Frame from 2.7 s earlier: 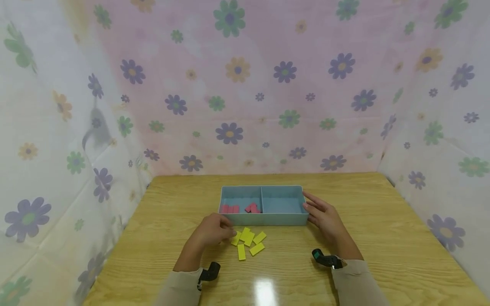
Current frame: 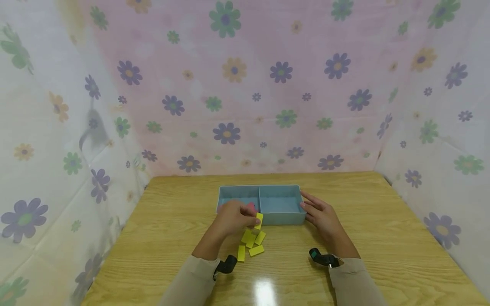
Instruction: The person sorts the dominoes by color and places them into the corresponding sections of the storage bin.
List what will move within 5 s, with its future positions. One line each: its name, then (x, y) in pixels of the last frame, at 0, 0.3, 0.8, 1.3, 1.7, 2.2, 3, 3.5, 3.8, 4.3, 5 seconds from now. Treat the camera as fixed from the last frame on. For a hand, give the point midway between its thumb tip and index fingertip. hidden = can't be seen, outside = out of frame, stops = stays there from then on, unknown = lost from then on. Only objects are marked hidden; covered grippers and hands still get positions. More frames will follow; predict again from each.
yellow domino: (259, 222) (261, 214) (264, 202) (266, 195) (267, 195) (268, 195) (268, 195) (267, 208) stops
left hand: (264, 223) (267, 215) (270, 202) (271, 195) (272, 195) (273, 196) (274, 196) (274, 196) (273, 195) (270, 194) (264, 194)

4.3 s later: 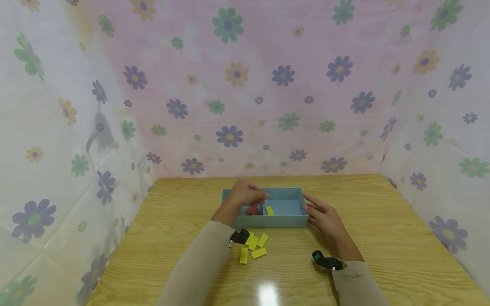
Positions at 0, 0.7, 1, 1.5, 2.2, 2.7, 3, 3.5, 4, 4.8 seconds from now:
left hand: (272, 196) (267, 196) (263, 201) (256, 217) (252, 238) (251, 250) (250, 254) (252, 256) (251, 257) (253, 253)

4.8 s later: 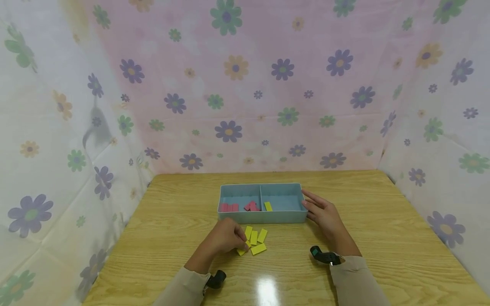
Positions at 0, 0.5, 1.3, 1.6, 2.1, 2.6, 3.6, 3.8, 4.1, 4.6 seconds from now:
yellow domino: (244, 248) (249, 242) (259, 224) (262, 214) (268, 203) (271, 196) (272, 208) (282, 210) stops
left hand: (251, 248) (255, 241) (264, 222) (267, 212) (272, 200) (276, 193) stops

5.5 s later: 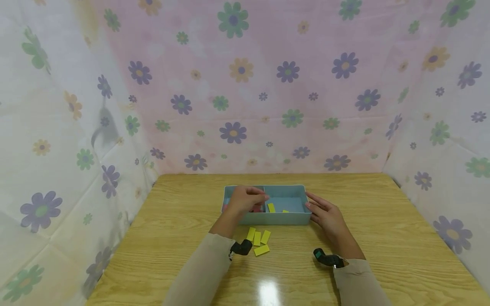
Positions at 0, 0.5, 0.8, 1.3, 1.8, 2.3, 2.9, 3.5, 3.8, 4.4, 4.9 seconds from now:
left hand: (272, 196) (271, 200) (270, 204) (267, 212) (265, 224) (259, 228) (258, 233) (257, 239) (257, 240) (260, 242) (261, 242)

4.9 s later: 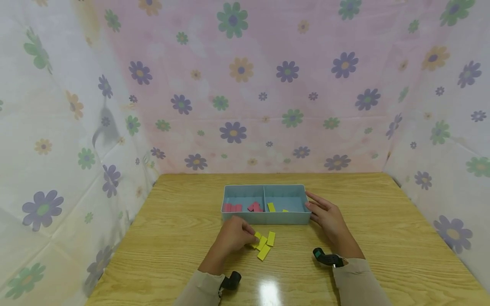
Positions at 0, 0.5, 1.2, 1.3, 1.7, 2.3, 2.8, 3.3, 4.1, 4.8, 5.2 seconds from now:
yellow domino: (256, 238) (262, 233) (266, 226) (267, 225) (268, 222) (269, 216) (271, 209) (273, 204) (276, 199) (278, 196) (278, 196)
left hand: (261, 241) (267, 234) (271, 226) (271, 226) (273, 222) (274, 216) (276, 208) (277, 203) (280, 196) (283, 194) (283, 193)

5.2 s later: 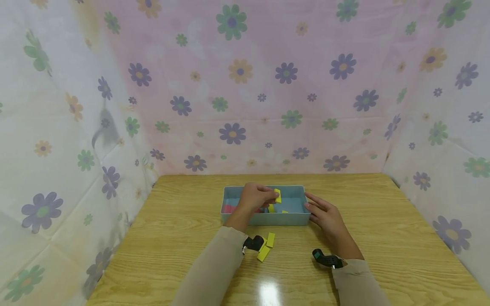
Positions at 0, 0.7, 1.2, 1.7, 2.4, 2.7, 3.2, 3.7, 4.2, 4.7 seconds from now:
yellow domino: (277, 196) (277, 196) (278, 196) (279, 196) (279, 208) stops
left hand: (282, 194) (283, 194) (283, 194) (283, 194) (284, 194) (283, 194) (280, 196) (275, 199) (272, 207) (269, 220)

